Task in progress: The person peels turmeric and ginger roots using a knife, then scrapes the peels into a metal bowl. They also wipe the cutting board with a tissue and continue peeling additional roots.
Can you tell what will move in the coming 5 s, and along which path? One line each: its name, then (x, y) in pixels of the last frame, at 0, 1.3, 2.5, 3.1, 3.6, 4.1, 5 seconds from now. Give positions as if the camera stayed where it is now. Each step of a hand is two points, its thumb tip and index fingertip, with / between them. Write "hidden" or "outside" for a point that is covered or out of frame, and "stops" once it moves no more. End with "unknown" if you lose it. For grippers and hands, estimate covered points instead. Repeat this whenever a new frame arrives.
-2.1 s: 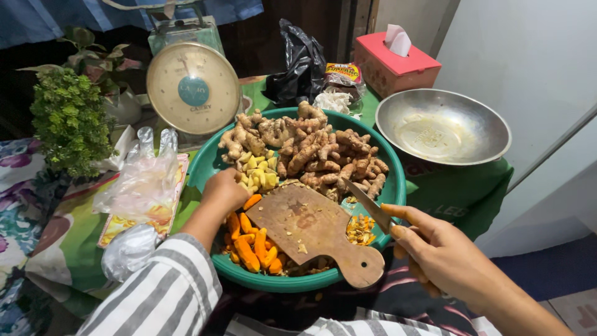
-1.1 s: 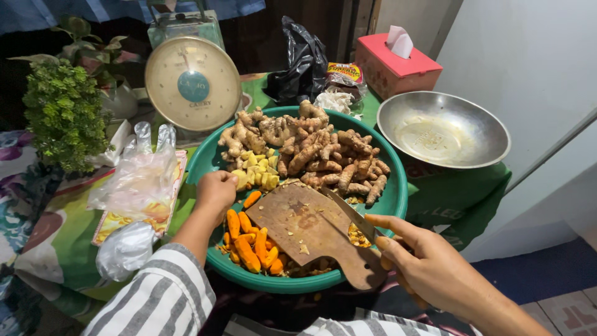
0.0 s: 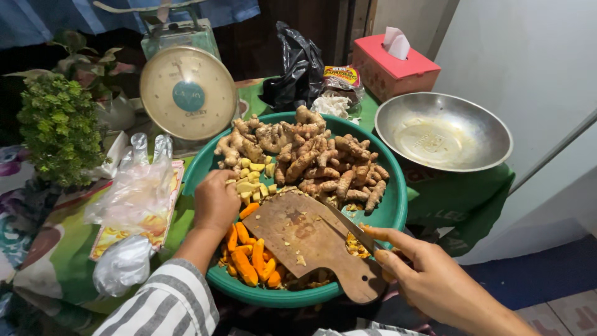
knife with silver handle: (362, 237) (368, 243) (322, 213) stops
wooden cutting board: (306, 235) (306, 235) (306, 235) (301, 233) (325, 142) (312, 140) (318, 142)
peeled ginger pieces: (252, 179) (252, 176) (238, 185) stops
bunch of turmeric and ginger peels: (356, 245) (356, 245) (356, 245) (356, 245) (356, 245) (356, 245) (319, 255)
left hand: (234, 183)/(237, 176) (252, 178)/(226, 161) (238, 242)/(217, 209) (247, 241)/(240, 230) (235, 236)/(230, 221) (268, 257)/(248, 219) (238, 230)/(224, 218)
right hand: (376, 252)/(361, 235) (377, 258)/(360, 240) (237, 219)/(239, 214) (324, 272)/(314, 225) (357, 159)/(345, 148) (322, 181)/(318, 171) (324, 273)/(311, 236)

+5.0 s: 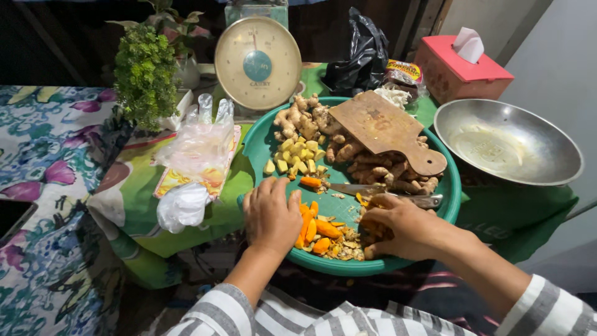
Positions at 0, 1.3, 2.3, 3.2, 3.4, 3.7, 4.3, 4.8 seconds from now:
knife with silver handle: (382, 194) (382, 194) (382, 194) (382, 194) (382, 194) (382, 194) (375, 196) (367, 157)
peeled orange turmeric pieces: (315, 230) (315, 230) (315, 230) (315, 223) (313, 221) (308, 213) (304, 208) (304, 207)
bunch of turmeric and ginger peels: (375, 231) (487, 118) (481, 155) stops
left hand: (298, 194)/(286, 181) (296, 199)/(286, 188) (296, 198)/(286, 189) (332, 225)/(319, 186) (332, 248)/(328, 212) (312, 226)/(314, 207) (309, 219)/(302, 207) (310, 220)/(303, 206)
right hand: (372, 252)/(363, 216) (486, 96)/(470, 92) (516, 137)/(519, 132) (370, 238)/(361, 229) (350, 226)/(338, 208) (341, 229)/(328, 220) (401, 204)/(384, 186) (383, 188)/(373, 180)

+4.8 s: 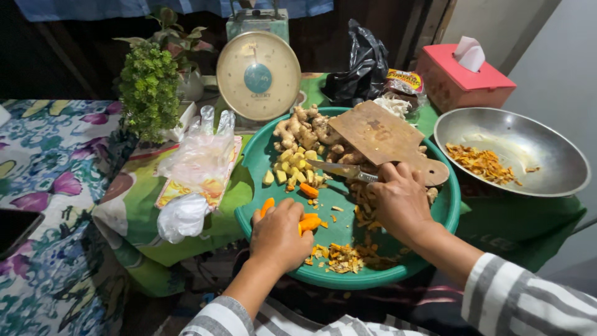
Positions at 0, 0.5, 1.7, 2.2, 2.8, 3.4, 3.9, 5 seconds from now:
knife with silver handle: (356, 173) (345, 210) stops
metal bowl: (511, 152) (511, 152) (511, 152) (511, 152) (511, 152) (519, 150) (541, 148) (280, 155)
peeled orange turmeric pieces: (300, 220) (301, 221) (304, 222) (303, 221) (294, 236) stops
bunch of turmeric and ginger peels: (481, 163) (481, 163) (481, 163) (481, 163) (481, 163) (481, 163) (504, 160) (270, 176)
left hand: (306, 233)/(299, 219) (307, 233)/(300, 220) (309, 232)/(304, 218) (313, 234)/(302, 218) (450, 169)/(443, 171) (494, 121)/(481, 128) (490, 119)/(466, 112) (230, 191)/(214, 173)
right hand: (379, 199)/(369, 191) (346, 236)/(344, 214) (358, 255)/(356, 249) (437, 189)/(428, 184) (556, 198)/(545, 201) (572, 192)/(560, 190) (580, 189)/(572, 190) (346, 183)/(338, 185)

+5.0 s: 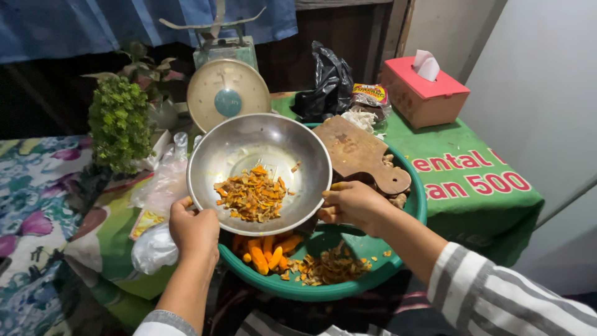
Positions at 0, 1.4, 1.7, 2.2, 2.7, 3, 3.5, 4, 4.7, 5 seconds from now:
metal bowl: (259, 174) (259, 177) (260, 176) (258, 178) (260, 175) (248, 161) (255, 153) stops
bunch of turmeric and ginger peels: (251, 194) (256, 198) (255, 196) (258, 198) (261, 196) (252, 181) (257, 175) stops
left hand: (212, 212)/(195, 196) (255, 222)/(229, 196) (256, 221)/(231, 196) (286, 242)/(249, 198) (266, 233)/(240, 198) (243, 204)/(207, 188) (252, 198)/(226, 187) (259, 201)/(230, 190) stops
right hand: (323, 195)/(317, 198) (336, 259)/(327, 256) (296, 202)/(294, 202) (308, 229)/(302, 222) (310, 254)/(297, 230) (301, 217)/(288, 192) (288, 273)/(271, 230) (281, 210)/(274, 210) (286, 275)/(273, 259) (329, 280)/(318, 278)

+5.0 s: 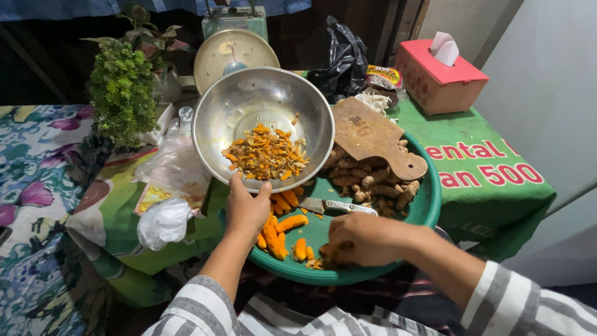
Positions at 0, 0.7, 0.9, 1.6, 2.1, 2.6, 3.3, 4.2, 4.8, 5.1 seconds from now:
left hand: (268, 184)/(239, 171) (269, 185)/(240, 172) (271, 185)/(241, 171) (270, 186)/(239, 172) (270, 186)/(240, 172) (272, 186)/(247, 171) (268, 184)/(258, 189) stops
right hand: (339, 263)/(328, 261) (336, 227)/(331, 222) (327, 225)/(320, 220) (352, 258)/(347, 258) (356, 263)/(351, 252) (332, 242)/(332, 240) (307, 178)/(295, 172) (324, 227)/(302, 206) (380, 244)/(370, 236) (382, 216)/(371, 210)

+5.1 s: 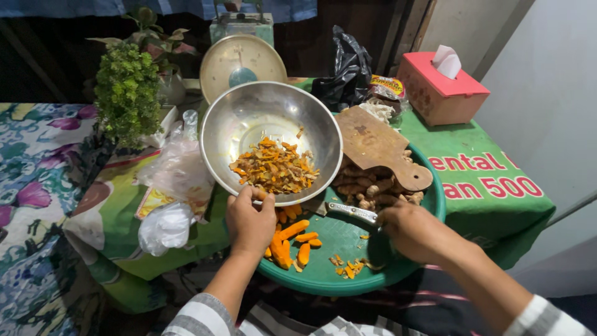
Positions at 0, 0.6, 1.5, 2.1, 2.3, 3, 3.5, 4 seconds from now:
knife with silver handle: (332, 207) (332, 207) (405, 165) (384, 127) (375, 129) stops
right hand: (388, 227)/(376, 221) (378, 243)/(370, 225) (470, 148)/(471, 152) (410, 142)/(422, 146) (404, 146)/(417, 148) (370, 236)/(362, 223) (375, 259)/(363, 253) (374, 252)/(374, 248)

